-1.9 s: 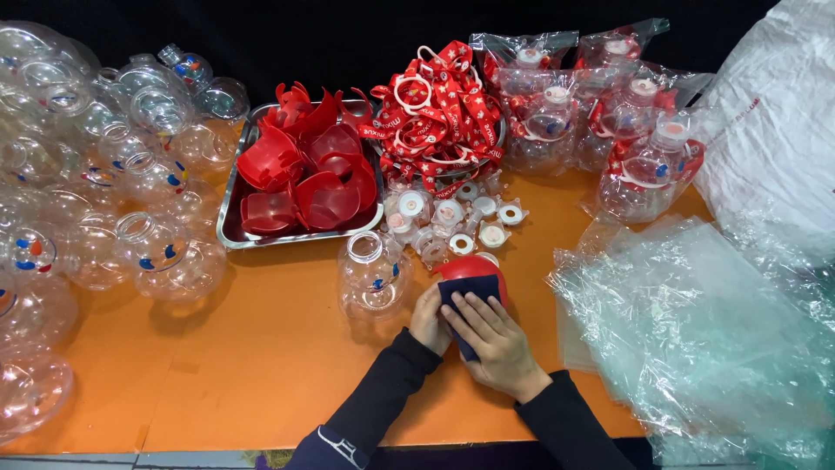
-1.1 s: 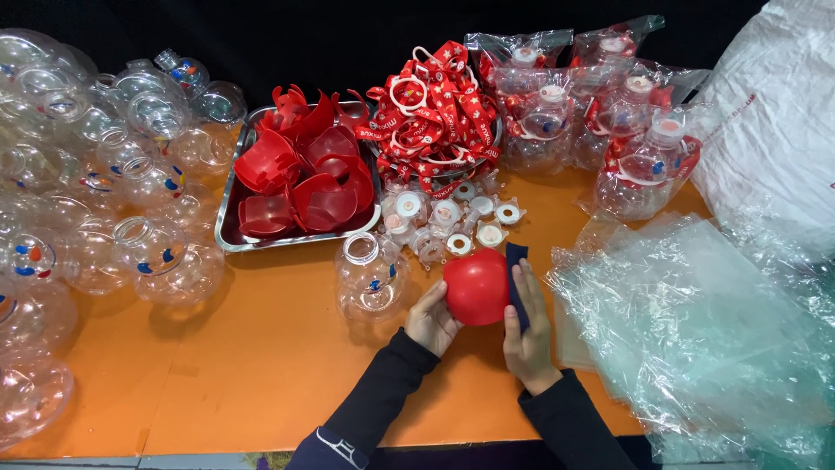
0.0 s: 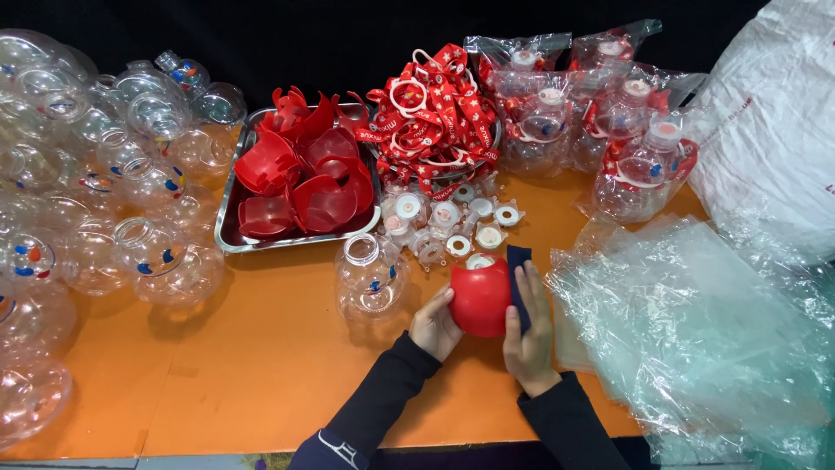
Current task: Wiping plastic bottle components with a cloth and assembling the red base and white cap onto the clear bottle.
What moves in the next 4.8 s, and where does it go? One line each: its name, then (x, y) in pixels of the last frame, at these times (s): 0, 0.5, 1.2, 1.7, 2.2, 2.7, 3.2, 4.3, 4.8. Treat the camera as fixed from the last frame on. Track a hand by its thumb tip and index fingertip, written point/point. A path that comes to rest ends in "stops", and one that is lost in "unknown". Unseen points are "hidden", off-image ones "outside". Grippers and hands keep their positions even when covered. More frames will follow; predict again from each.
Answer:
red plastic base: (480, 299) (475, 303) (469, 303) (474, 305) (461, 296) (481, 282) (466, 296) (471, 323) (459, 319)
dark blue cloth: (519, 282) (506, 283) (499, 278) (506, 281) (496, 282) (459, 307) (474, 299) (502, 291) (479, 290)
left hand: (452, 289)/(470, 272) (449, 287)/(465, 273) (455, 303)/(472, 281) (450, 305)/(468, 278) (436, 295)/(452, 275) (437, 292)/(464, 291) (446, 312)/(449, 315) (446, 315)/(437, 321) (447, 312)/(445, 321)
right hand: (514, 308)/(519, 271) (503, 311)/(499, 274) (485, 322)/(485, 287) (499, 314)/(505, 276) (483, 322)/(484, 287) (455, 346)/(439, 316) (467, 337)/(457, 304) (509, 315)/(498, 281) (474, 337)/(465, 301)

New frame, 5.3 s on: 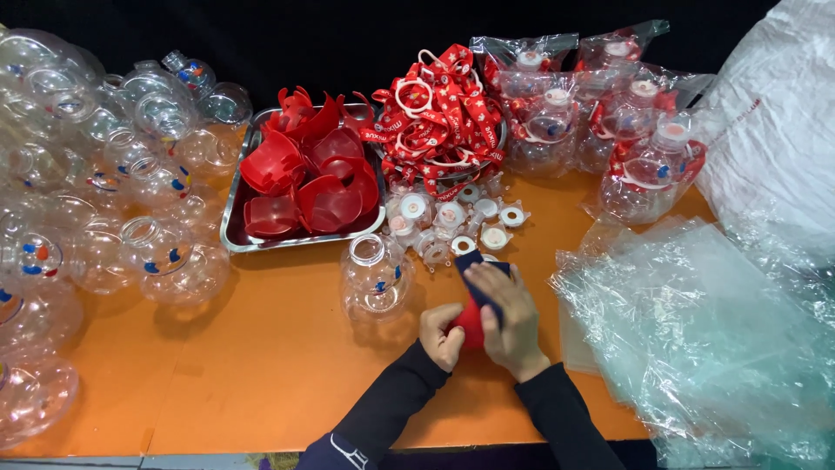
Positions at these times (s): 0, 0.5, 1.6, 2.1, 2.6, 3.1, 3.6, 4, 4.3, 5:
red plastic base: (471, 320) (478, 277) (470, 293) (509, 284) (485, 296) (480, 286) (476, 278) (484, 279) stops
dark blue cloth: (480, 281) (465, 298) (489, 284) (555, 292) (530, 295) (526, 283) (484, 298) (469, 301) stops
left hand: (459, 330)/(460, 336) (452, 305)/(464, 291) (476, 329)/(490, 294) (499, 351)/(507, 329) (447, 292)/(463, 266) (448, 285)/(454, 259) (446, 289)/(456, 264) (441, 287)/(453, 266) (446, 288)/(459, 265) (450, 289)/(460, 266)
right hand: (486, 306)/(465, 271) (461, 339)/(449, 307) (468, 330)/(486, 278) (536, 286)/(535, 276) (506, 292)/(504, 288) (522, 299)/(532, 268) (471, 334)/(469, 289) (464, 342)/(455, 298) stops

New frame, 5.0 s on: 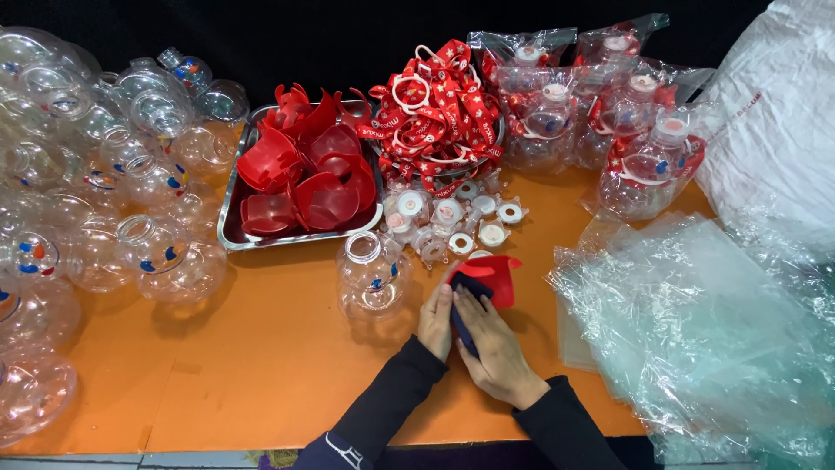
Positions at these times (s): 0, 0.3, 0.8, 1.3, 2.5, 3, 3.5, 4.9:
red plastic base: (485, 279) (475, 276) (473, 274) (473, 276) (483, 275) (477, 273) (468, 276) (458, 282)
dark blue cloth: (467, 300) (488, 290) (490, 287) (497, 289) (482, 291) (486, 288) (493, 288) (474, 302)
right hand: (458, 338)/(453, 296) (470, 333)/(474, 279) (470, 327)/(474, 280) (486, 321)/(480, 282) (461, 326)/(464, 284) (461, 329)/(471, 280) (471, 328)/(477, 278) (482, 339)/(456, 301)

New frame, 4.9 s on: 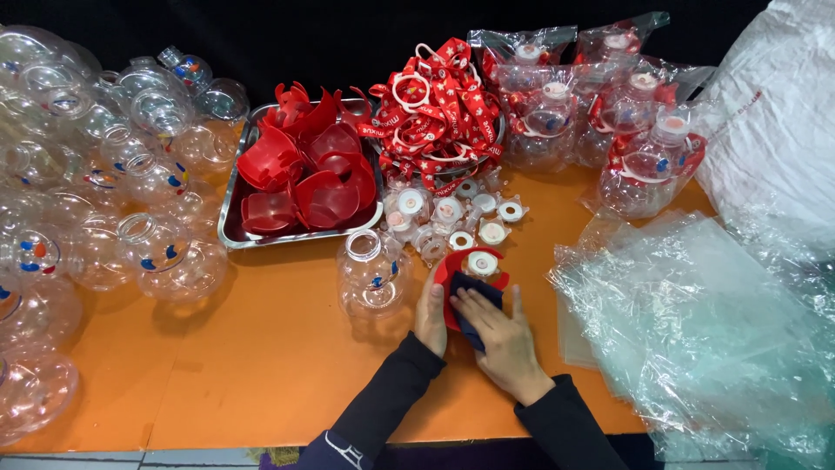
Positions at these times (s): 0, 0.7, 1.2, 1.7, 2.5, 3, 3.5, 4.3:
red plastic base: (459, 281) (473, 284) (484, 291) (487, 293) (469, 309) (474, 289) (453, 283) (446, 289)
dark blue cloth: (475, 300) (462, 316) (462, 316) (460, 316) (506, 277) (455, 318) (461, 330) (516, 290)
left hand: (434, 284)/(451, 256) (440, 284)/(462, 270) (439, 285)/(478, 290) (447, 285)/(473, 284) (449, 291)/(465, 261) (434, 295)/(459, 270) (418, 295)/(439, 262) (414, 300)/(425, 256)
right hand: (483, 338)/(457, 299) (473, 348)/(447, 306) (463, 347)/(448, 306) (464, 345)/(451, 300) (510, 307)/(492, 266) (476, 350)/(448, 316) (488, 345)/(466, 325) (527, 320)/(509, 275)

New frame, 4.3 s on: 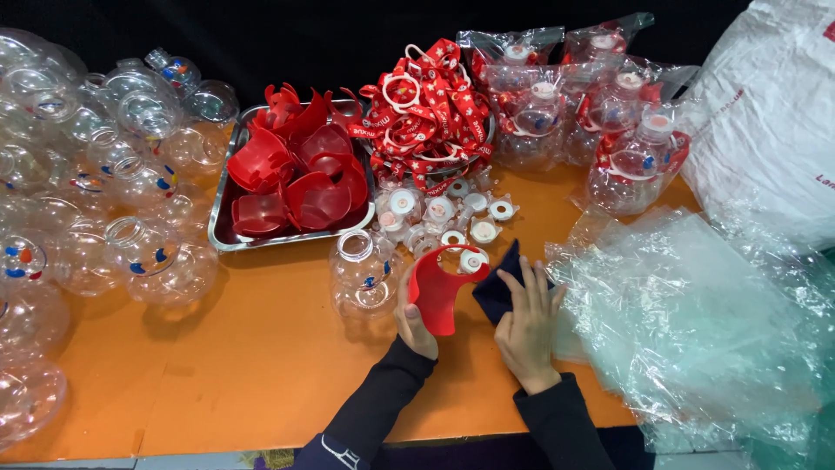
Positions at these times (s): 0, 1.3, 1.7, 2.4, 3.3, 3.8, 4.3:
red plastic base: (437, 287) (490, 285) (456, 248) (430, 261) stops
dark blue cloth: (504, 285) (522, 291) stops
clear round bottle: (364, 274) (379, 277) (424, 314) (430, 314) (432, 315) (434, 313) (437, 310)
left hand: (405, 299)/(416, 255) (395, 294)/(355, 248) (425, 350)/(398, 267) (441, 350)/(394, 254) (447, 349)/(422, 277) (448, 347)/(419, 280) (446, 340)/(415, 287)
right hand: (518, 317)/(499, 272) (533, 275)/(530, 265) (489, 249)/(481, 236) (457, 264)/(434, 270) (434, 269)/(429, 243) (435, 275)/(431, 241) (443, 276)/(430, 247)

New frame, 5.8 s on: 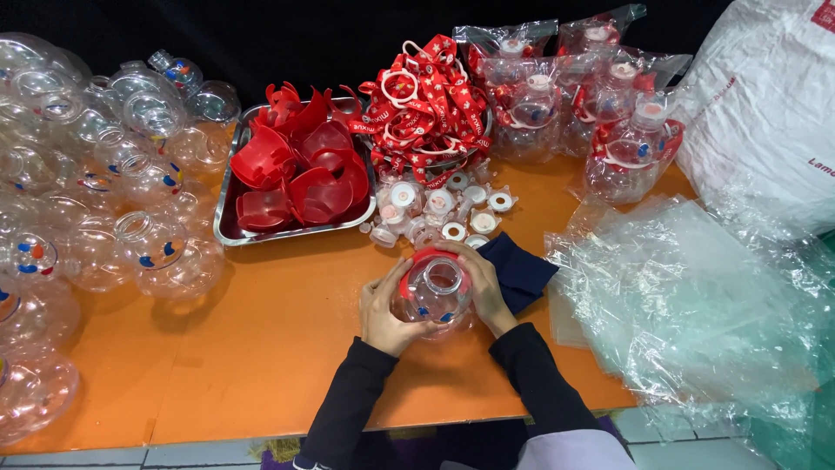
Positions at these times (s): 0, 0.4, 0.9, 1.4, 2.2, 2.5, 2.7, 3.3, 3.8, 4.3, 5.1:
red plastic base: (434, 268) (428, 285) (427, 286) (428, 284) (376, 263) (378, 262) (393, 270) (401, 272) (421, 278) (429, 269) (433, 267)
dark blue cloth: (519, 272) (519, 272) (519, 272) (519, 272) (507, 264) (514, 263) (533, 262) (544, 257) stops
clear round bottle: (434, 294) (428, 284) (427, 291) (430, 292) (377, 258) (378, 258) (394, 266) (402, 268) (422, 278) (429, 273) (433, 270)
white bottle cap: (483, 222) (483, 222) (483, 222) (483, 222) (483, 222) (483, 222) (483, 222) (483, 222) (485, 232) (465, 245) (455, 220)
left hand: (441, 328)/(411, 260) (438, 308)/(407, 268) (443, 317)/(405, 265) (444, 321)/(404, 265) (399, 281)/(351, 249) (399, 279)/(356, 246) (416, 297)/(369, 250) (428, 303)/(374, 252) (443, 317)/(394, 257) (459, 275)/(425, 235) (457, 274)/(426, 241)
right hand: (460, 257)/(434, 251) (462, 268)/(439, 257) (456, 270)/(435, 258) (449, 260)/(429, 276) (468, 256)/(491, 231) (485, 273)/(495, 237) (500, 271)/(511, 230) (438, 247)/(437, 231) (499, 237)/(500, 214) (474, 231)/(464, 229) (489, 212)/(491, 194)

